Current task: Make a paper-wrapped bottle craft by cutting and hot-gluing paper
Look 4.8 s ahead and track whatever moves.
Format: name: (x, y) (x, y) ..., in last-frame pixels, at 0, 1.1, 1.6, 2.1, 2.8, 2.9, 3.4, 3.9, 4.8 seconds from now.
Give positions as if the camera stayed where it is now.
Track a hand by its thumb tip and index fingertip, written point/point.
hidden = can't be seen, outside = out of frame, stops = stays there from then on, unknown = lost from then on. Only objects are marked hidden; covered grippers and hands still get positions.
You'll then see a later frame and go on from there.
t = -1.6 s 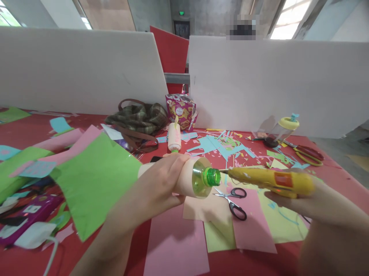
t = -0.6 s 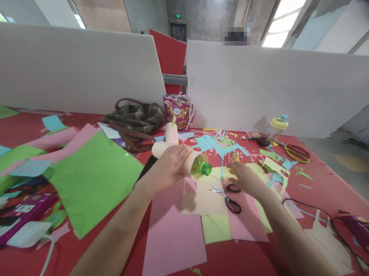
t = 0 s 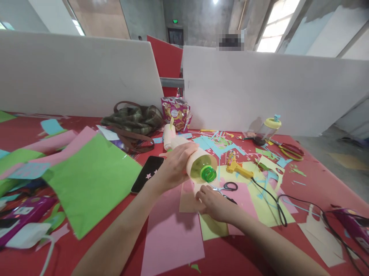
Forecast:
green plastic bottle wrapped in peach paper: (193, 159) (197, 164) (197, 163) (197, 164) (197, 164) (197, 164) (197, 163) (199, 164) (201, 151)
small peach paper circle: hidden (219, 182) (215, 178) (215, 177) (212, 175) (212, 174) (211, 175) (210, 178) (209, 174)
left hand: (197, 170)/(201, 151) (201, 175)/(205, 157) (201, 175)/(207, 158) (202, 176)/(207, 158) (201, 176)/(206, 156) (201, 176)/(206, 156) (201, 175)/(205, 156) (201, 174)/(205, 157) (201, 161)/(208, 159)
right hand: (205, 208)/(200, 204) (224, 175)/(226, 181) (221, 171)/(221, 175) (223, 169)/(219, 172) (221, 179)/(212, 182) (222, 179)/(212, 183) (220, 185)/(211, 188) (221, 189)/(214, 192) (231, 183)/(226, 180)

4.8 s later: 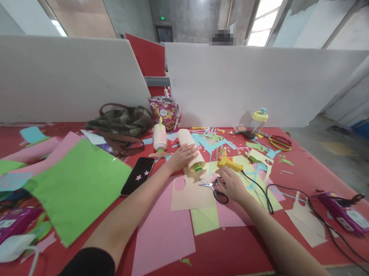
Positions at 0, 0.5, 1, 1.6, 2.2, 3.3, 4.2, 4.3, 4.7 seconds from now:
small black-handled scissors: (215, 189) (215, 189) (215, 189) (215, 189) (215, 189) (223, 180) (229, 179) stops
peach paper sheet with a round hole: (193, 192) (193, 192) (193, 192) (193, 192) (193, 192) (197, 192) (201, 187) (202, 188) (199, 194)
left hand: (191, 158)/(198, 156) (187, 154)/(199, 149) (197, 160)/(196, 148) (190, 162)/(190, 151) (191, 198)/(190, 181) (189, 195)/(192, 189) (189, 194)/(191, 185) (191, 198)/(193, 187) (189, 195)/(189, 193)
right hand: (220, 178)/(215, 176) (218, 180)/(214, 179) (214, 182)/(211, 182) (215, 183)/(213, 183) (222, 194)/(214, 189) (227, 184)/(224, 185) (219, 183)/(228, 180) stops

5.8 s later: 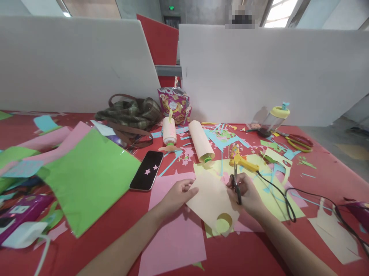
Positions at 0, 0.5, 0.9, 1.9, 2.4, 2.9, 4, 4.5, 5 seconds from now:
small black-handled scissors: (235, 184) (231, 185) (215, 196) (214, 195) (214, 194) stops
peach paper sheet with a round hole: (212, 198) (189, 157) (190, 159) (194, 162) (195, 163) (196, 164) (199, 167) (200, 168) (202, 169)
left hand: (198, 189)/(199, 187) (184, 173)/(182, 171) (183, 172)/(179, 168) (185, 174)/(184, 170) (185, 175)/(184, 171) (186, 175)/(186, 174) (187, 177)/(188, 176) stops
right hand: (228, 189)/(237, 185) (230, 186)/(232, 190) (214, 198)/(216, 201) (210, 200)/(217, 202) (212, 199)/(217, 199) (212, 198)/(218, 200) stops

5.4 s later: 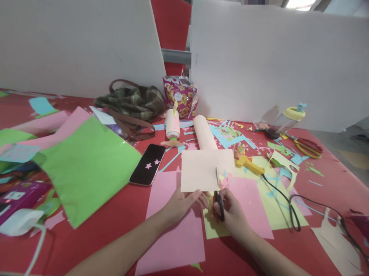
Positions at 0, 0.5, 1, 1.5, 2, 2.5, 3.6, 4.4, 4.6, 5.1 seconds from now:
small black-handled scissors: (219, 198) (215, 199) (216, 199) (215, 201) (214, 200) (212, 200) (212, 201) (210, 204) stops
peach paper sheet with a round hole: (206, 169) (204, 173) (205, 175) (205, 177) (204, 176) (202, 175) stops
left hand: (202, 190)/(206, 199) (199, 185)/(204, 203) (199, 187)/(203, 206) (200, 189)/(203, 211) (199, 188)/(201, 210) (196, 184)/(199, 203) (199, 188)/(198, 209) (199, 185)/(199, 200) (199, 187)/(199, 203) (199, 188)/(197, 202)
right hand: (212, 202)/(222, 205) (213, 203)/(218, 207) (213, 203)/(218, 207) (211, 203)/(215, 206) (211, 202)/(215, 208) (210, 204)/(215, 207) (210, 206)/(212, 209) (209, 208)/(212, 212) stops

